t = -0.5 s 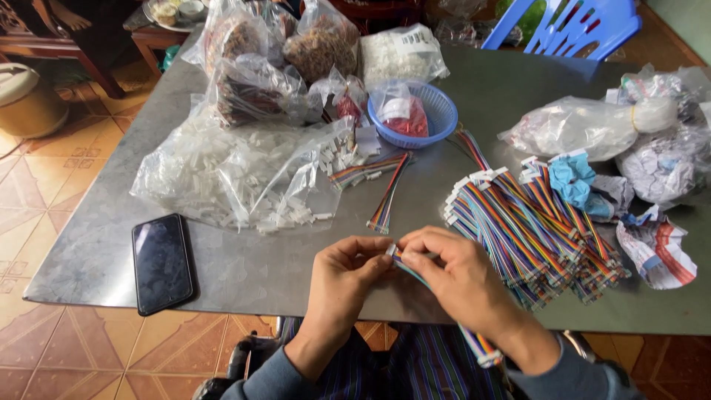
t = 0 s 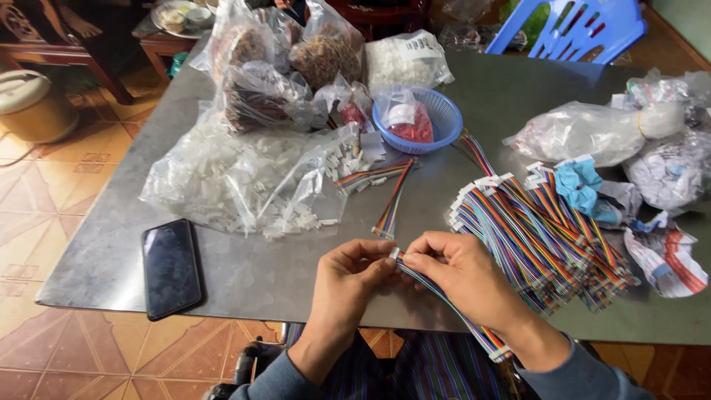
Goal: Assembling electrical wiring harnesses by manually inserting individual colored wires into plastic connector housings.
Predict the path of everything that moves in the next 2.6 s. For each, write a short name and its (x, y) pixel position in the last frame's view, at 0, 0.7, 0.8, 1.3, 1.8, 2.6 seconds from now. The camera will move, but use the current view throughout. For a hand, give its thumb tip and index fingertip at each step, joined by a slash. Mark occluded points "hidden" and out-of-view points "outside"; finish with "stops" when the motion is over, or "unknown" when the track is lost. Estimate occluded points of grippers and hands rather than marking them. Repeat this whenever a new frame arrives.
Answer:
rainbow ribbon cable with white connectors: (450, 304) (437, 305) (439, 304) (441, 304) (440, 315) (524, 236)
left hand: (395, 261)/(396, 248) (393, 263)/(394, 253) (393, 262)/(396, 253) (393, 250)/(393, 274) (388, 246)/(382, 277) (403, 245)/(395, 206)
right hand: (405, 258)/(406, 271) (401, 259)/(407, 273) (403, 261)/(407, 275) (401, 280)/(400, 284) (399, 283)/(407, 297) (520, 227)/(530, 204)

